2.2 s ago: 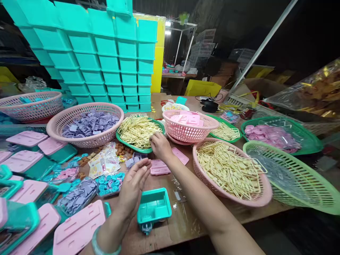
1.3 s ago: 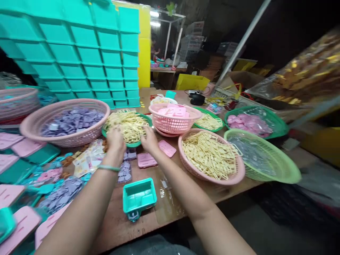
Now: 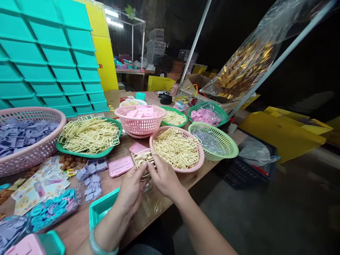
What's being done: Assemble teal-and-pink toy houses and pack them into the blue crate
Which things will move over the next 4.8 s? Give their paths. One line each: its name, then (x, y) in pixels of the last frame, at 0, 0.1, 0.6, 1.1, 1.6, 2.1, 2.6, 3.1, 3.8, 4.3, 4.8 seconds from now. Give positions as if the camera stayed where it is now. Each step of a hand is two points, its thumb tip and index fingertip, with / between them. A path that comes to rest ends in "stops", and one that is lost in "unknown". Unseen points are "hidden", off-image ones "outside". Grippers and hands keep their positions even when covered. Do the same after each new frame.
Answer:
bunch of cream plastic part frames: (142, 162) (144, 162) (160, 155) (140, 163) (122, 201) (45, 252) outside outside outside outside outside
printed sticker sheet: hidden hidden hidden hidden hidden hidden hidden hidden (35, 197) outside (54, 225)
left hand: (149, 161)/(149, 160) (151, 158)/(151, 159) (162, 155)/(159, 155) (139, 170)/(138, 155) (126, 186)/(130, 176) (85, 219)/(91, 213) outside outside outside outside (53, 224)/(60, 196)
right hand: (147, 163)/(148, 167) (148, 163)/(150, 166) (171, 122)/(173, 121) (176, 115)/(178, 119) (115, 176)/(115, 170) (71, 203)/(57, 205) (66, 177)/(65, 178) outside (28, 188)/(37, 190) outside/(18, 184) (45, 205)/(59, 183)

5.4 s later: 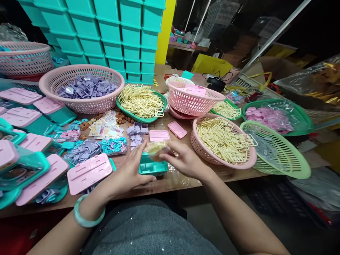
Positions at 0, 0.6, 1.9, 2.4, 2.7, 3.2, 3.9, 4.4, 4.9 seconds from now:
teal toy house body: (153, 166) (152, 166) (154, 165) (156, 165) (155, 167) (156, 169) (147, 170) (149, 176) (151, 176)
bunch of cream plastic part frames: (156, 149) (149, 155) (156, 161) (156, 161) (156, 161) (156, 161) hidden hidden hidden
pink toy house roof lid: (159, 135) (159, 135) (158, 135) (161, 138) (161, 145) (164, 144) (160, 165) (151, 168) (153, 167)
left hand: (156, 174)/(151, 143) (149, 174)/(146, 142) (152, 162)/(150, 150) (151, 161)/(151, 161) (149, 159)/(149, 160) (147, 161)/(150, 164) (146, 179)/(142, 148) (147, 176)/(143, 153) (142, 173)/(143, 153)
right hand: (159, 153)/(156, 149) (153, 159)/(147, 154) (160, 143)/(156, 132) (165, 133)/(158, 127) (162, 138)/(156, 135) (159, 156)/(159, 135) (159, 179)/(159, 148) (151, 184)/(148, 156) (157, 187)/(150, 157)

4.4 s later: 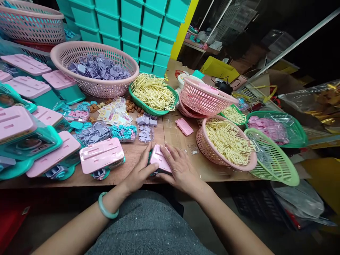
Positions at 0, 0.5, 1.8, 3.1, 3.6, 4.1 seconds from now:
teal toy house body: (157, 166) (159, 167) (169, 168) (141, 159) (143, 156) (143, 156)
pink toy house roof lid: (161, 159) (163, 158) (168, 150) (140, 152) (143, 149) (143, 149)
left hand: (156, 166)/(152, 143) (153, 162)/(152, 144) (162, 181)/(158, 151) (136, 167)/(150, 154) (169, 165)/(184, 150) (155, 164)/(165, 149)
right hand: (158, 174)/(159, 146) (163, 177)/(162, 148) (170, 188)/(175, 148) (163, 155)/(164, 136) (167, 139)/(170, 130) (161, 153)/(157, 142)

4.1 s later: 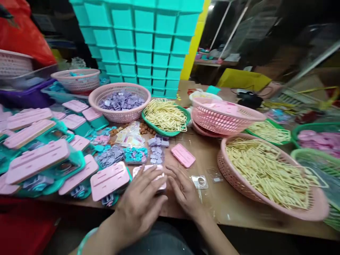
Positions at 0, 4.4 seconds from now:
left hand: (160, 195)/(169, 179) outside
right hand: (171, 180)/(166, 167) outside

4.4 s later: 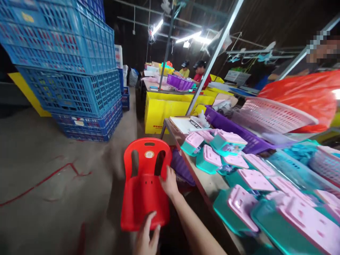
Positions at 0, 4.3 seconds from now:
blue crate with striped lining: (90, 8) outside
right hand: (161, 175)/(163, 164) outside

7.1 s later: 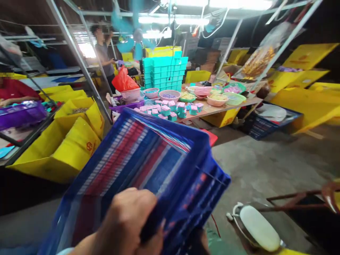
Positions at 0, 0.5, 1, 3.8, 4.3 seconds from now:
blue crate with striped lining: (141, 181) (157, 173) (150, 166) (162, 169) (173, 166)
assembled teal-and-pink toy house: hidden hidden hidden (175, 116) (172, 150)
left hand: (159, 221)/(161, 223) (166, 192)/(166, 190) (178, 182)/(176, 180) (180, 148)/(178, 150) (191, 141)/(189, 142)

